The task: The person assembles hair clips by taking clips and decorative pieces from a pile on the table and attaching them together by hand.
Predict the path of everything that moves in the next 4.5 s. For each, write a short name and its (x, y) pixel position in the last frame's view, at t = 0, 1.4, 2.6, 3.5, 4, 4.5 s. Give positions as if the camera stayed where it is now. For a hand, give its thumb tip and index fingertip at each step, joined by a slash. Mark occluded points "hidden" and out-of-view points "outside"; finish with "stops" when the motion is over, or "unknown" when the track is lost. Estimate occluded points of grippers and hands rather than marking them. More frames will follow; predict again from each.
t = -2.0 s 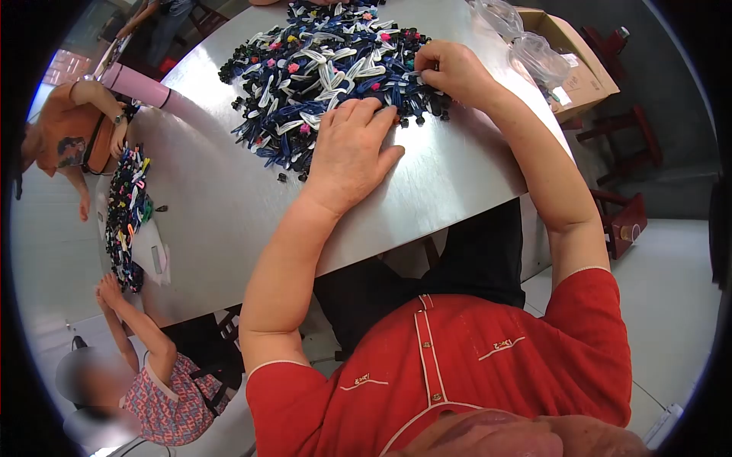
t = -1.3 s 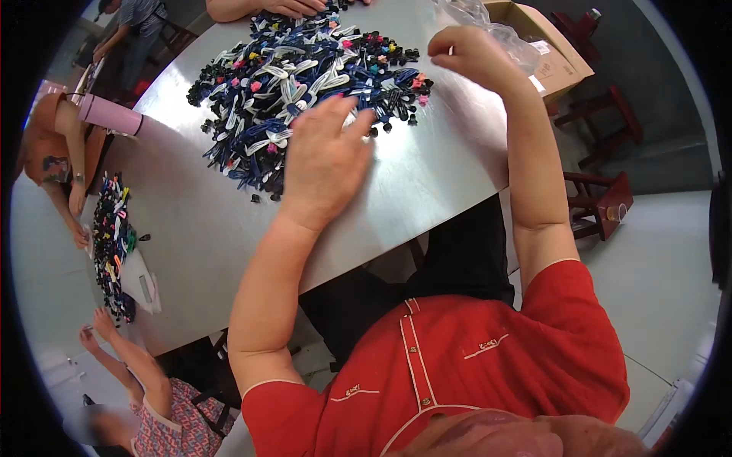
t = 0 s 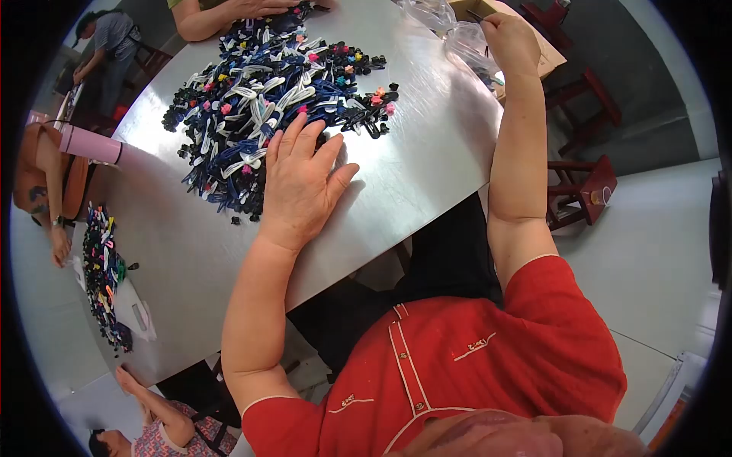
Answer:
left hand: (354, 168)/(337, 138) (350, 169)/(332, 146) (350, 170)/(333, 148) (347, 172)/(332, 153) (349, 171)/(333, 151) (330, 171)/(314, 162)
right hand: (484, 24)/(485, 23) (443, 29)/(439, 22) (473, 24)/(478, 23) (433, 14)/(432, 6) (372, 104)/(370, 90) (386, 61)/(378, 52)

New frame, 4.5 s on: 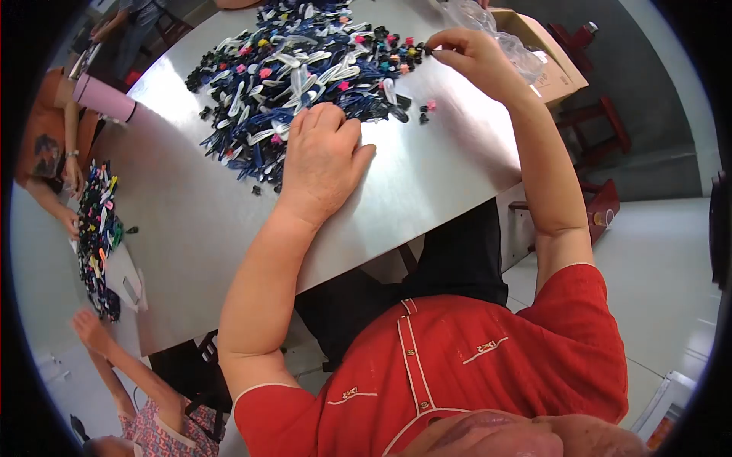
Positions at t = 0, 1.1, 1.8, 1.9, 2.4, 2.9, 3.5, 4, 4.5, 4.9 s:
right hand: (435, 55)/(428, 45) (405, 96)/(413, 85) (424, 65)/(422, 59) (447, 51)/(446, 45) (429, 36)/(420, 27) (398, 40)/(393, 35) (518, 41)/(519, 36) (423, 72)/(422, 62) (459, 54)/(458, 48) (504, 42)/(505, 40)

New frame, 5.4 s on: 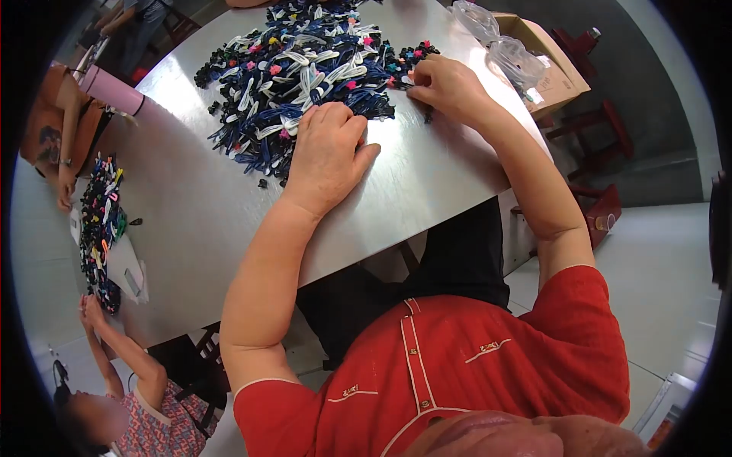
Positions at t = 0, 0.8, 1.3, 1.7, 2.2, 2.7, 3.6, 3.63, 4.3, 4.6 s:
right hand: (413, 92)/(422, 84) (527, 51)/(526, 43) (541, 60)/(538, 52) (526, 48)/(528, 42) (504, 44)/(502, 46) (404, 91)/(404, 51) (331, 41)/(344, 41) (330, 43)/(342, 42) (394, 68)/(379, 52) (396, 43)/(379, 32)

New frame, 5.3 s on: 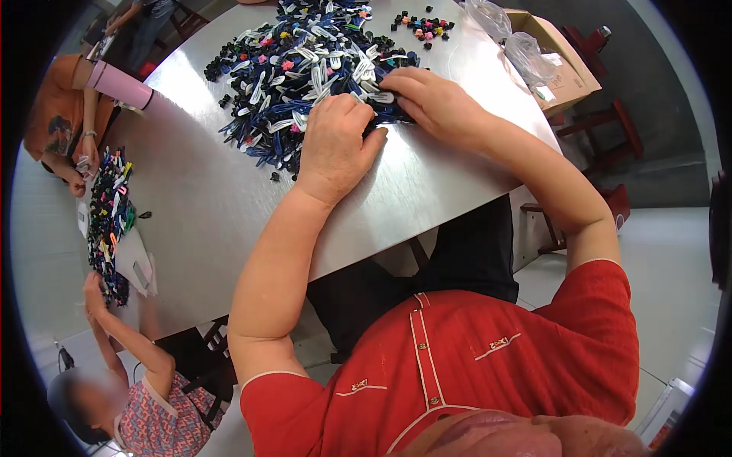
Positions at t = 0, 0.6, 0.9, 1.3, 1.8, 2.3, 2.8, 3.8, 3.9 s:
right hand: (403, 100)/(385, 83) (397, 59)/(387, 48) (415, 61)/(400, 52) (407, 36)/(393, 33) (422, 41)/(418, 33) (432, 49)/(428, 43) (408, 70)/(404, 67) (544, 47)/(543, 42) (547, 46)/(543, 40)

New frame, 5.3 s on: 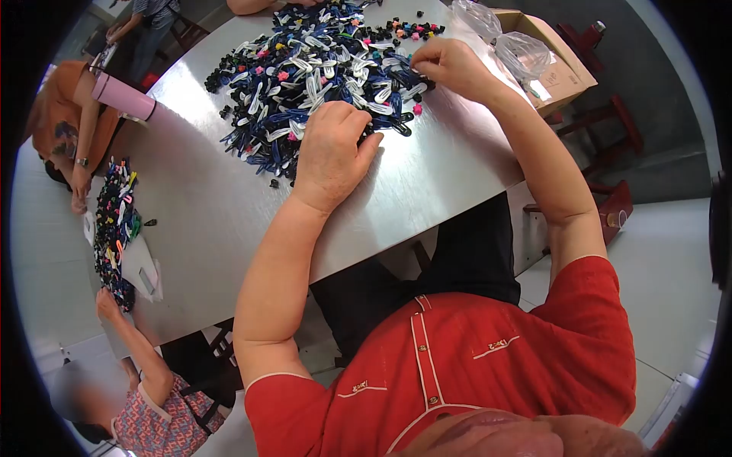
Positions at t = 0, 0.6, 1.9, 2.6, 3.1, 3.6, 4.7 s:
left hand: (376, 139)/(368, 125) (373, 141)/(363, 130) (364, 129)/(357, 98) (343, 118)/(342, 112) (320, 110)/(289, 91) (334, 112)/(314, 87) (388, 150)/(352, 87)
right hand: (418, 67)/(412, 63) (390, 50)/(392, 46) (413, 54)/(414, 54) (490, 35)/(489, 29) (414, 72)/(412, 67) (519, 29)/(526, 24) (401, 73)/(399, 65)

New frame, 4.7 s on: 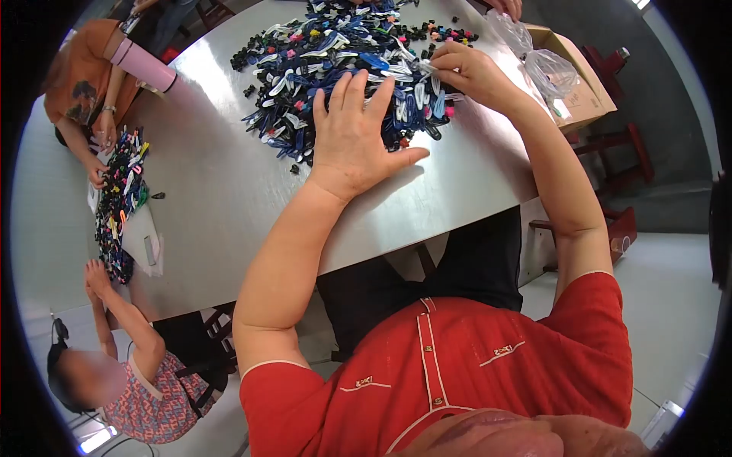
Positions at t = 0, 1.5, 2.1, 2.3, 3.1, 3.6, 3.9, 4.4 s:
light blue snap hair clip: (439, 106) (439, 106) (439, 93) (449, 73) (422, 94) (415, 109) (415, 120) (480, 110)
left hand: (418, 148)/(390, 82) (399, 107)/(376, 72) (400, 109)/(375, 80) (402, 110)/(376, 81) (418, 121)/(417, 120) (411, 117)/(415, 130) (409, 125)/(411, 138) (425, 140)/(424, 149)
right hand: (436, 75)/(434, 67) (548, 55)/(550, 51) (451, 95)/(450, 91) (460, 64)/(454, 73) (439, 75)/(431, 90) (432, 93)/(424, 97) (431, 109)/(431, 110) (507, 98)/(501, 99)

